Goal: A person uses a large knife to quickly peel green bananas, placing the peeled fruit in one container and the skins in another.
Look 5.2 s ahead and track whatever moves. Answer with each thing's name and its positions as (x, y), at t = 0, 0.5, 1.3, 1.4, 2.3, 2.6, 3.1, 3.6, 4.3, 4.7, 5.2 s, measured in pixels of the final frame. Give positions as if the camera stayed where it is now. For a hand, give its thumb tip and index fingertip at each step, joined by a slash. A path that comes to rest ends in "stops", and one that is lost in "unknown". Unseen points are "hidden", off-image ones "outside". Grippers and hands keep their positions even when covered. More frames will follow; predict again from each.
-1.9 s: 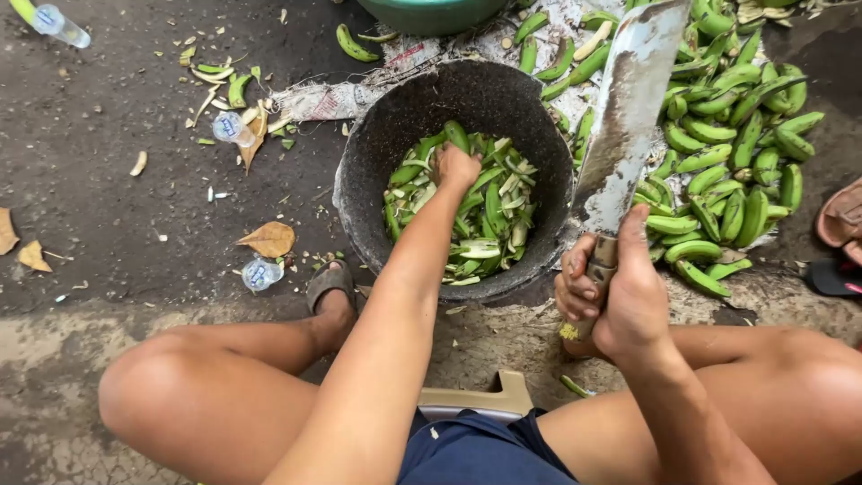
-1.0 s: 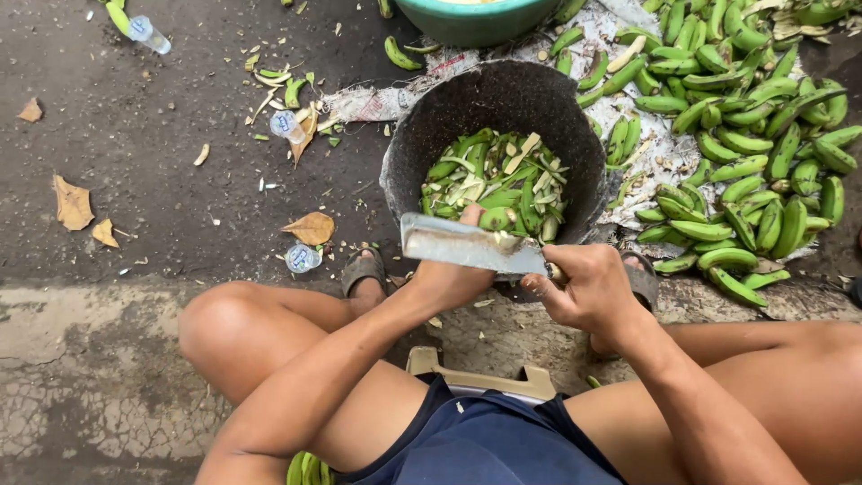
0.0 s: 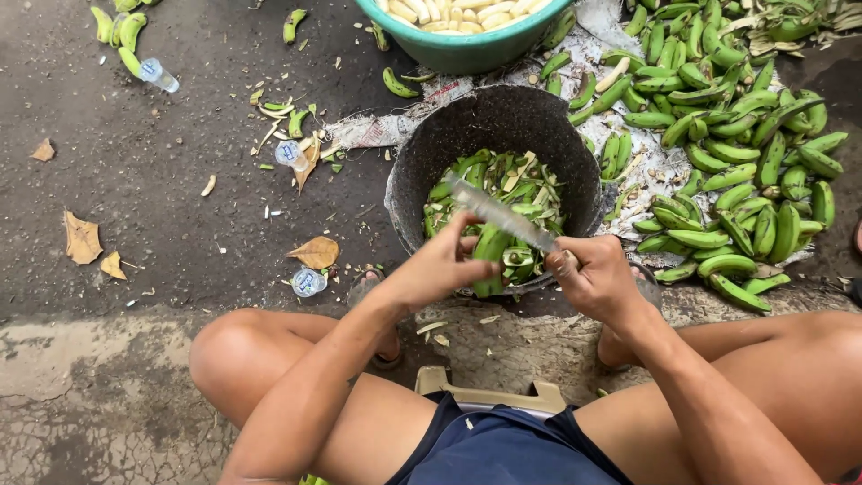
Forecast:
large knife with wooden handle: (513, 224) (494, 243) (501, 234) (502, 236) (484, 235) (488, 230) (481, 223) (490, 218) (522, 182) (513, 222) (502, 240)
green banana: (489, 256) (491, 268) (432, 206) (432, 207) (434, 210) (435, 207) (433, 200) (445, 203) (498, 234) (443, 193) (436, 199)
left hand: (503, 268)/(491, 236) (512, 275)/(519, 254) (453, 209)/(449, 186) (456, 215)/(450, 190) (415, 198)/(443, 185) (404, 196)/(434, 183) (386, 177)/(421, 170) (406, 170)/(457, 181) (482, 193)/(506, 215) (451, 184)/(446, 152) (462, 201)/(448, 176)
right hand: (547, 253)/(562, 282) (535, 257)/(566, 278) (551, 266)/(529, 313) (550, 272)/(530, 314) (523, 264)/(514, 313) (522, 260)/(508, 314) (519, 247)/(516, 309) (507, 269)/(504, 297) (508, 258)/(511, 220) (562, 253)/(510, 290) (545, 270)/(510, 305)

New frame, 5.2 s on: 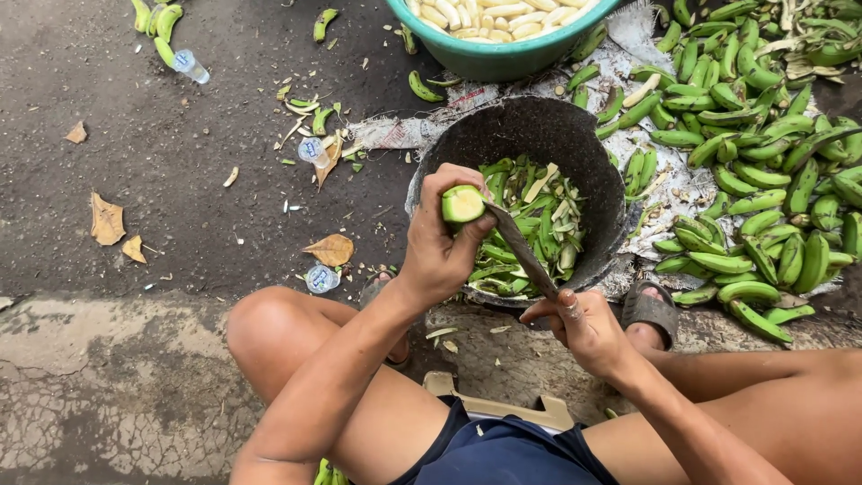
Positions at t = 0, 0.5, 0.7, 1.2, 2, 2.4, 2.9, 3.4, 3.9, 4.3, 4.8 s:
large knife with wooden handle: (523, 252) (524, 240) (523, 243) (525, 239) (584, 161) (562, 162) (525, 183) (594, 142) (544, 213) (514, 237) (513, 244)
green banana: (465, 210) (468, 205) (466, 205) (463, 194) (523, 221) (532, 236) (523, 228) (504, 222) (480, 203) (459, 182) (459, 192)
left hand: (491, 214)/(478, 187) (492, 206)/(484, 181) (494, 207)/(482, 184) (485, 200)/(475, 173) (538, 210)/(522, 180) (551, 245)/(537, 193) (535, 243)/(534, 214) (515, 219)/(527, 204) (478, 178)/(490, 166) (473, 183)/(486, 155) (479, 205)/(470, 174)
right hand: (566, 286)/(526, 318) (574, 268)/(538, 314) (565, 273)/(537, 313) (572, 264)/(544, 334) (544, 252)/(539, 241) (538, 269)/(549, 270) (534, 254)/(546, 271) (578, 209)/(592, 217) (586, 257)/(523, 295) (557, 275)/(507, 308) (558, 286)/(514, 312)

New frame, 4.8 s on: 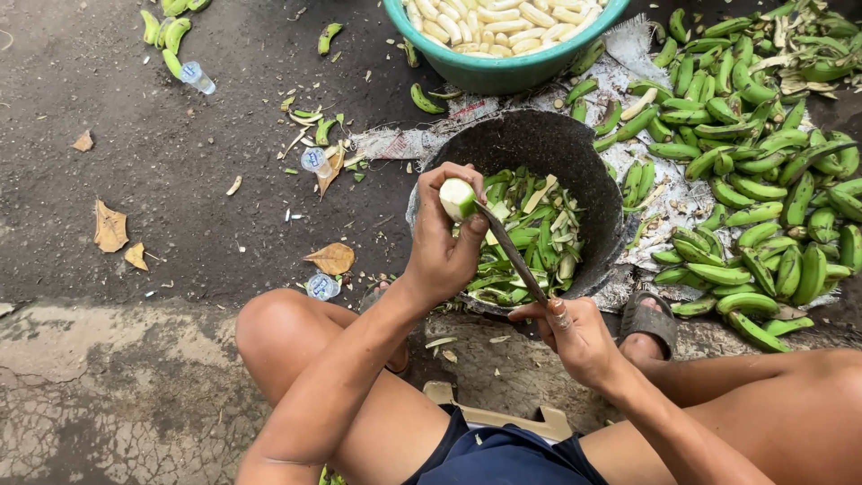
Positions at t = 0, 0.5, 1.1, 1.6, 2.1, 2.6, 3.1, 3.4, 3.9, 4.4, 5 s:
large knife with wooden handle: (512, 253) (521, 241) (517, 227) (518, 225) (580, 151) (573, 155) (694, 130) (592, 159) (528, 233) (528, 234) (524, 221)
green banana: (459, 202) (465, 204) (467, 193) (468, 200) (535, 233) (539, 258) (505, 241) (487, 226) (476, 198) (474, 202) (485, 197)
left hand: (478, 215)/(470, 185) (462, 205)/(485, 192) (468, 185)/(483, 148) (470, 197)/(482, 148) (546, 227)/(538, 200) (549, 255)/(548, 222) (496, 209)/(522, 202) (456, 183)/(504, 180) (495, 200)/(498, 170) (501, 204)/(498, 175) (498, 192)/(508, 168)
right hand: (556, 295)/(513, 321) (562, 269)/(533, 290) (555, 256)/(530, 291) (562, 255)/(512, 301) (531, 248)/(538, 232) (546, 260)/(550, 246) (618, 205)/(604, 200) (573, 226)/(569, 232) (576, 266)/(546, 315) (570, 270)/(542, 318) (564, 261)/(560, 295)

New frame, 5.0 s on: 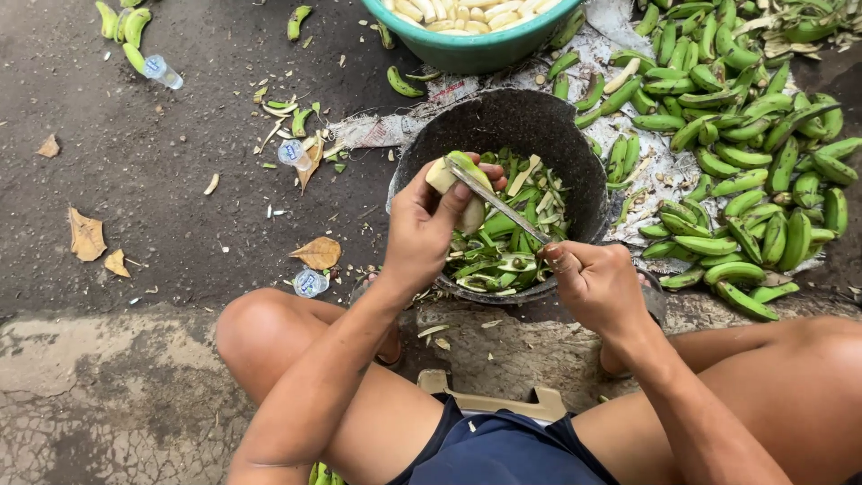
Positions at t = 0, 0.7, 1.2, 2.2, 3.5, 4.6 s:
large knife with wooden handle: (504, 209) (487, 208) (503, 198) (493, 201) (463, 234) (650, 126)
green banana: (458, 189) (442, 181) (457, 186) (465, 222) (474, 227) hidden
left hand: (470, 183)/(480, 156) (457, 171)/(462, 149) (456, 166)/(486, 155) (448, 181)/(488, 184) (472, 181)/(484, 192) (494, 167)/(484, 165)
right hand: (546, 248)/(544, 282) (518, 251)/(499, 279) (552, 224)/(566, 286) (531, 235)/(568, 261) (522, 258)/(486, 330) (594, 219)/(595, 209)

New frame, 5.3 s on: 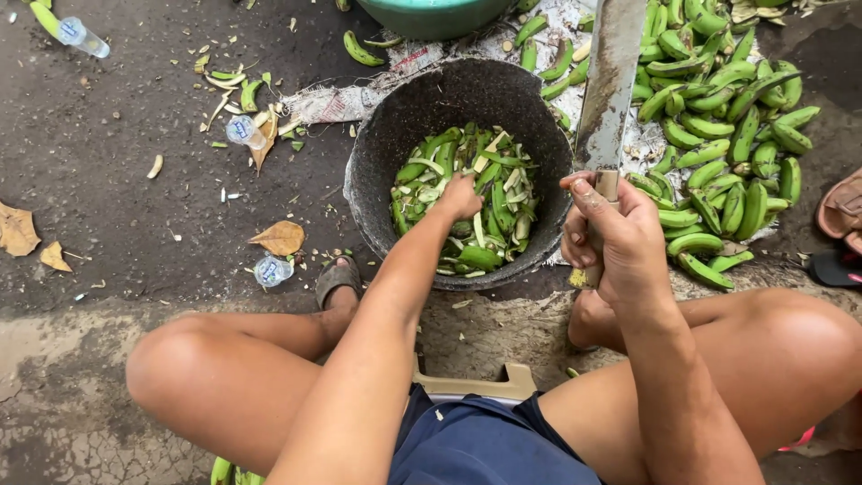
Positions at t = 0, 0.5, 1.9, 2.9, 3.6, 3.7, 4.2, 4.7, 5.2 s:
large knife with wooden handle: (606, 108) (627, 105) (484, 155) (457, 234) (473, 227) (473, 227) (462, 221) (461, 209) (544, 135)
green banana: hidden (505, 202) (452, 241) (454, 257) (385, 185) (387, 186) (379, 195) (384, 186) (435, 186)
left hand: (487, 206)/(475, 189) (510, 226)/(492, 207) (482, 263)/(463, 221) (474, 261)/(459, 262) (418, 200)/(400, 153) (421, 200)/(400, 153) (408, 203)/(397, 164) (377, 175)/(382, 144) (426, 165)/(433, 136)
right hand: (577, 181)/(566, 180) (588, 182)/(568, 174) (523, 196)/(520, 254) (499, 255)/(535, 277) (516, 260)/(493, 311) (514, 264)/(493, 313) (498, 256)/(486, 306) (503, 244)/(495, 299) (496, 236)/(489, 253)

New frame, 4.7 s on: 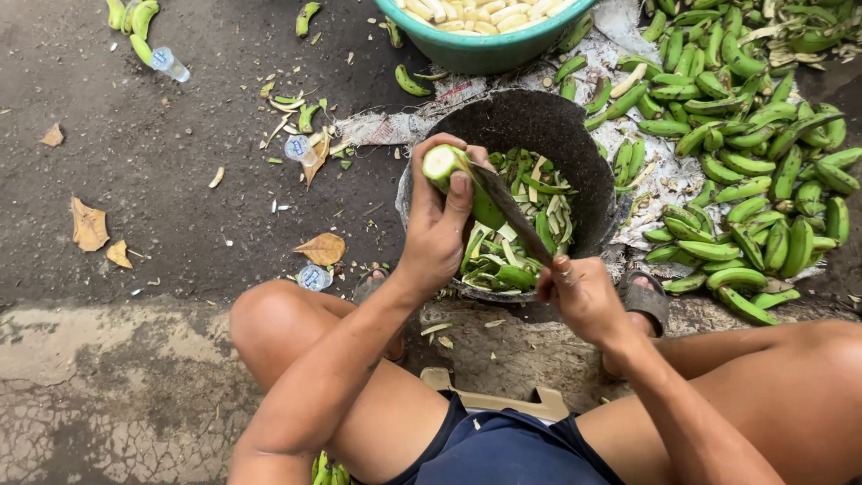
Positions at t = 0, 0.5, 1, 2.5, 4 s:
large knife with wooden handle: (515, 218) (601, 151) (553, 150) (516, 215) (526, 191)
green banana: (462, 185) (500, 191) (533, 216) (458, 179) (457, 194)
left hand: (459, 174)/(462, 148) (497, 169)/(500, 147) (508, 168)/(530, 207) (464, 179)/(470, 158) (483, 185)/(494, 118)
right hand: (555, 252)/(541, 307) (551, 242)/(541, 261) (525, 231)/(535, 198) (557, 254)/(527, 295) (576, 227)/(533, 283)

